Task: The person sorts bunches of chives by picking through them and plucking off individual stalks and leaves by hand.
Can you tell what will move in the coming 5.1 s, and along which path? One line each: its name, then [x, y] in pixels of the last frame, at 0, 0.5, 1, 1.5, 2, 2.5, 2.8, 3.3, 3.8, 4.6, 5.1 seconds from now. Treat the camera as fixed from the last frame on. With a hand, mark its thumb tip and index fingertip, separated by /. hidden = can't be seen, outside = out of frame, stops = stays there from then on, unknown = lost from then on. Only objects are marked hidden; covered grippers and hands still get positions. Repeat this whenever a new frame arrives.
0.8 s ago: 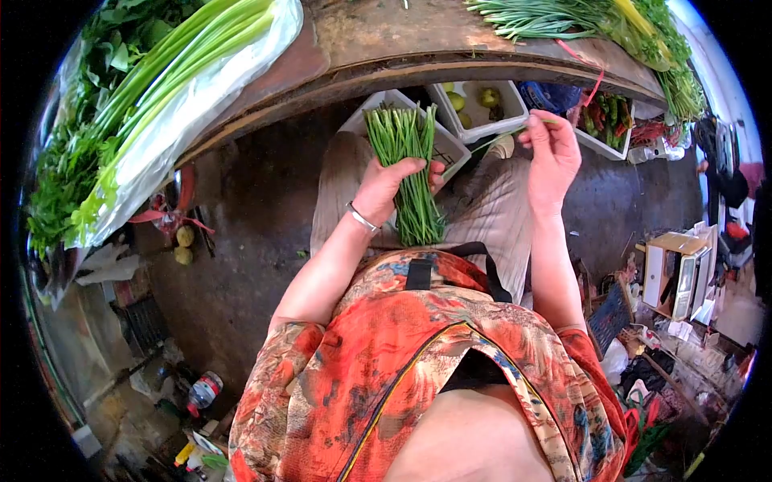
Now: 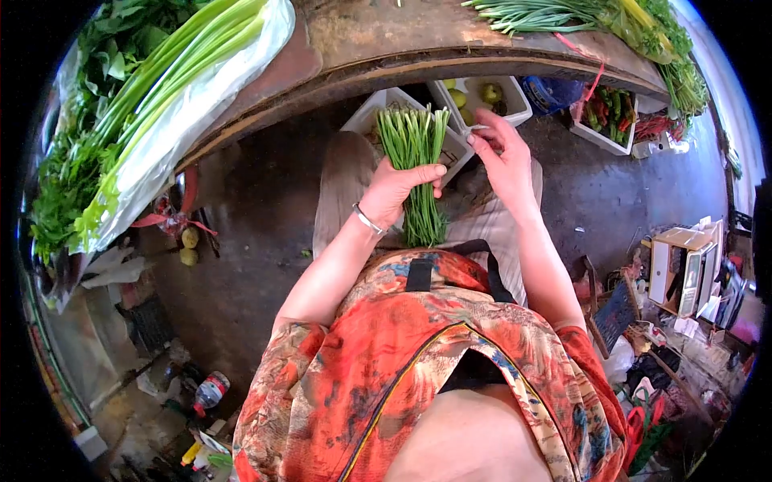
large bunch of green chives: [417, 174] [415, 170] [416, 169] [410, 169] [417, 170] [409, 170] [416, 171] [399, 163] [397, 163] [420, 170] [415, 170]
small handful of chive stalks: hidden [458, 157] [455, 154] [446, 148] [454, 158] [441, 150] [450, 155] [522, 143] [541, 140] [510, 181] [520, 180]
left hand: [441, 169]/[436, 160] [435, 162]/[439, 151] [437, 162]/[434, 148] [428, 160]/[426, 149] [438, 164]/[434, 148] [427, 159]/[424, 148] [433, 162]/[431, 150] [418, 156]/[420, 143] [419, 157]/[420, 145] [448, 171]/[449, 157] [438, 166]/[438, 153]
right hand: [474, 138]/[481, 116] [482, 141]/[480, 140] [500, 138]/[492, 136] [563, 128]/[561, 118] [480, 146]/[477, 145] [522, 126]/[519, 118] [470, 144]/[467, 136] [601, 138]/[592, 132] [618, 148]/[608, 141] [499, 136]/[496, 134] [544, 125]/[536, 123]

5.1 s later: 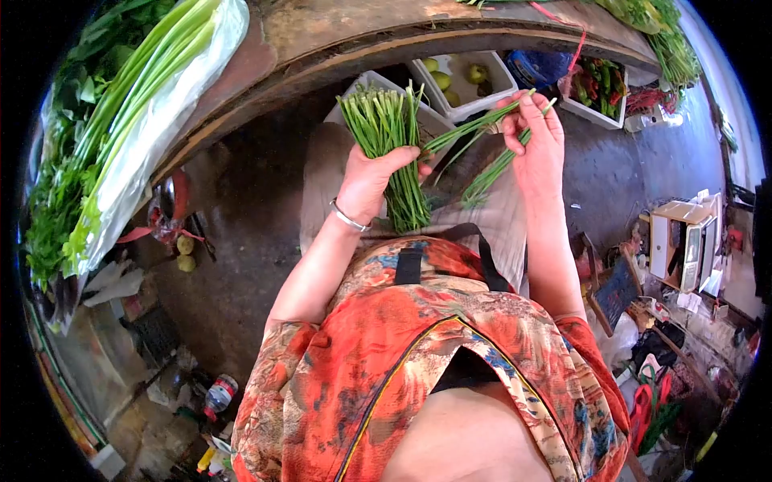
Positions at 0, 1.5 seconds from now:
large bunch of green chives: [392, 157] [351, 152]
small handful of chive stalks: [504, 159] [544, 153]
left hand: [415, 150]/[415, 136] [371, 138]/[366, 128]
right hand: [527, 99]/[518, 97] [576, 109]/[568, 105]

